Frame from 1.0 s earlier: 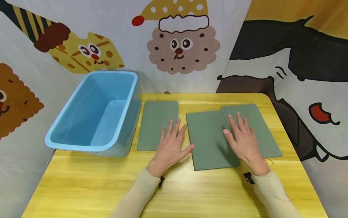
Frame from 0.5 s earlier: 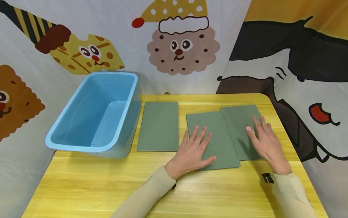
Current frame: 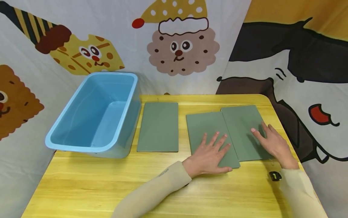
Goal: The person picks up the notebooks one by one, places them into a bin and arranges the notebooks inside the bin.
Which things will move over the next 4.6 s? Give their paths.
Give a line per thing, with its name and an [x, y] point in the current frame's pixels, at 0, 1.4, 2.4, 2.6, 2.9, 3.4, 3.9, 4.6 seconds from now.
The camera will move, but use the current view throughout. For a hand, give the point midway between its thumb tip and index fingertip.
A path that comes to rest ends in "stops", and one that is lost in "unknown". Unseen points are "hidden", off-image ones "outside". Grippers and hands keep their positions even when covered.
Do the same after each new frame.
green notebook: [250, 133] [252, 132] [264, 133] [262, 133] [253, 132] [229, 132] [208, 135] [192, 133]
left hand: [232, 157] [239, 164] [225, 149] [217, 143] [206, 134] [180, 123] [141, 115] [76, 106]
right hand: [260, 127] [266, 124] [283, 123] [283, 123] [277, 124] [255, 124] [235, 125] [220, 122]

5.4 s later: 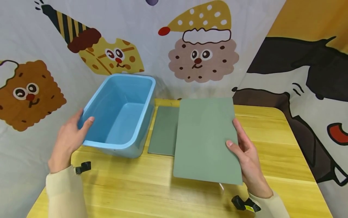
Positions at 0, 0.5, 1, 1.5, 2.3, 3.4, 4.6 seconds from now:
green notebook: [207, 139] [199, 136] [173, 121] [148, 108] [130, 99] [116, 108] [127, 119]
right hand: [232, 130] [225, 126] [202, 114] [176, 99] [151, 89] [133, 94] [128, 95]

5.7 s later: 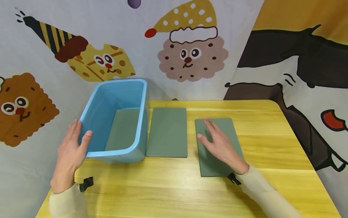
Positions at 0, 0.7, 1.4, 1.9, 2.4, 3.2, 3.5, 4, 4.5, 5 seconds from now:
green notebook: [219, 147] [219, 147] [219, 146] [221, 146] [221, 145] [225, 144] [224, 143] [217, 144] [208, 143] [194, 139]
right hand: [202, 126] [226, 140] [229, 138] [229, 137] [235, 135] [241, 132] [241, 132] [238, 132] [230, 130] [218, 124]

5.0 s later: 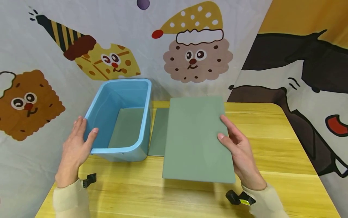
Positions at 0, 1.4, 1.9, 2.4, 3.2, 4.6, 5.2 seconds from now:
green notebook: [198, 139] [147, 110] [134, 105] [125, 109] [117, 112] [128, 126] [128, 126]
right hand: [221, 125] [170, 96] [155, 91] [142, 93] [129, 96] [170, 128] [177, 151]

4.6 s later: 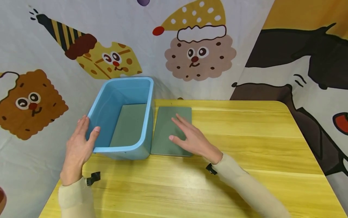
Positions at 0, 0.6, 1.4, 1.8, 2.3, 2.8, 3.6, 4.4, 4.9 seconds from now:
green notebook: [172, 131] [172, 131] [177, 134] [182, 135] [182, 135] [182, 134] [182, 134] [181, 135] [187, 134]
right hand: [171, 127] [179, 150] [193, 150] [197, 149] [195, 129] [191, 130] [192, 126] [193, 125] [200, 123]

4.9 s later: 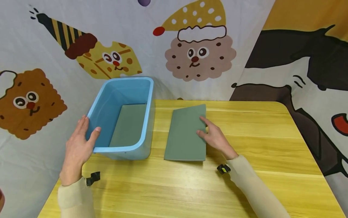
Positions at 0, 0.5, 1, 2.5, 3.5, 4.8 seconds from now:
green notebook: [187, 134] [191, 135] [195, 137] [190, 133] [170, 127] [135, 105]
right hand: [200, 123] [203, 123] [206, 124] [209, 118] [197, 111] [155, 91]

